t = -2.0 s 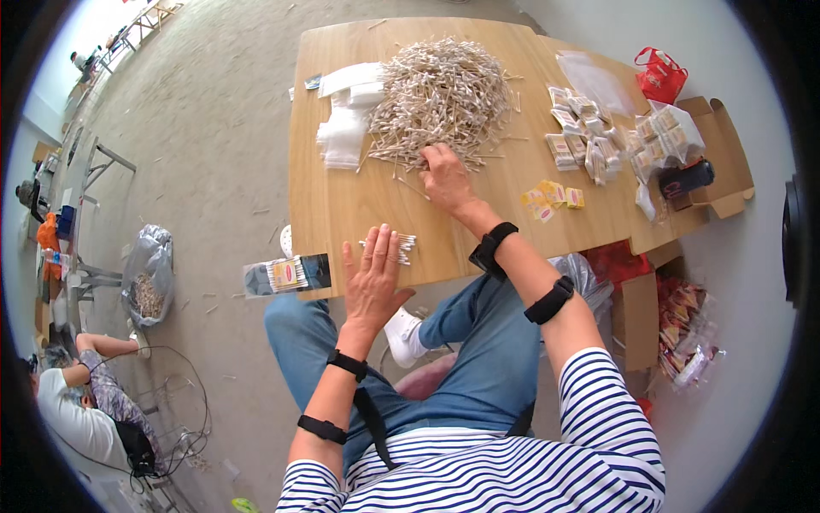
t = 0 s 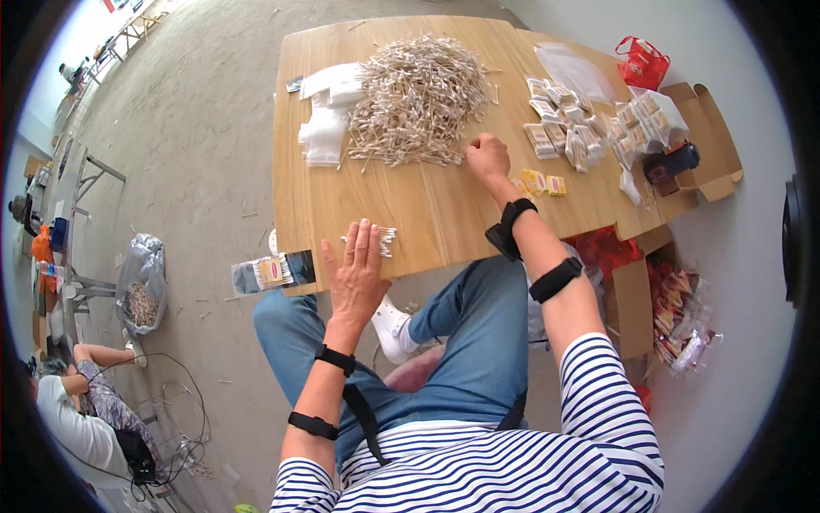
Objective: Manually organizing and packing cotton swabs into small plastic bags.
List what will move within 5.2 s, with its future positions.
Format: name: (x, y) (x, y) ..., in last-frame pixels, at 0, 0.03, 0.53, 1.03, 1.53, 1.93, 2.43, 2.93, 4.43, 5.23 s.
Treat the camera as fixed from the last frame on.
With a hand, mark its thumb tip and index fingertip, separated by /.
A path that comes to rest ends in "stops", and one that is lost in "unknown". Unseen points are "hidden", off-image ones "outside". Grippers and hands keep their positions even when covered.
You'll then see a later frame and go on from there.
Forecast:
few thin wooden swab sticks: (471, 144) (470, 143) (469, 126) (487, 126) (617, 217) (631, 205) hidden hidden hidden hidden
left hand: (387, 284)/(373, 227) (387, 284)/(374, 227) (390, 285)/(373, 231) (390, 283)/(373, 229) (368, 286)/(359, 229) (365, 287)/(354, 231) (373, 286)/(361, 232) (380, 285)/(363, 234) (388, 281)/(373, 232) (391, 280)/(376, 228)
right hand: (471, 151)/(473, 146) (471, 149)/(472, 145) (469, 131)/(471, 131) (483, 126)/(483, 133) (626, 212)/(620, 212) (631, 204)/(626, 207) (478, 193)/(479, 188) (453, 178)/(450, 154) (373, 175)/(372, 142) (404, 193)/(406, 173)

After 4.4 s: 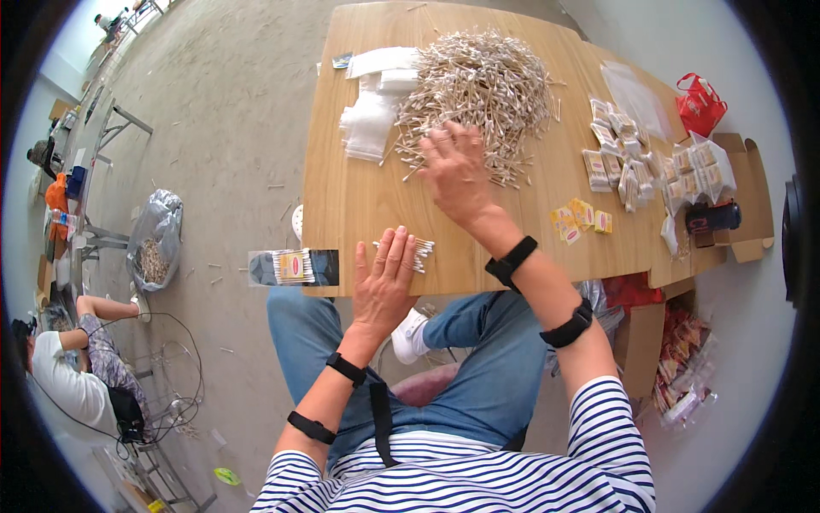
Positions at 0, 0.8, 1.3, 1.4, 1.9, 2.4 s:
left hand: (417, 289)/(411, 238) (420, 288)/(416, 234) (417, 286)/(413, 235) (417, 284)/(413, 234) (415, 282)/(412, 232) (398, 270)/(402, 232)
right hand: (421, 175)/(425, 140) (451, 200)/(457, 180) (489, 199)/(514, 175) (471, 197)/(494, 169) (458, 214)/(468, 185) (471, 217)/(483, 188)

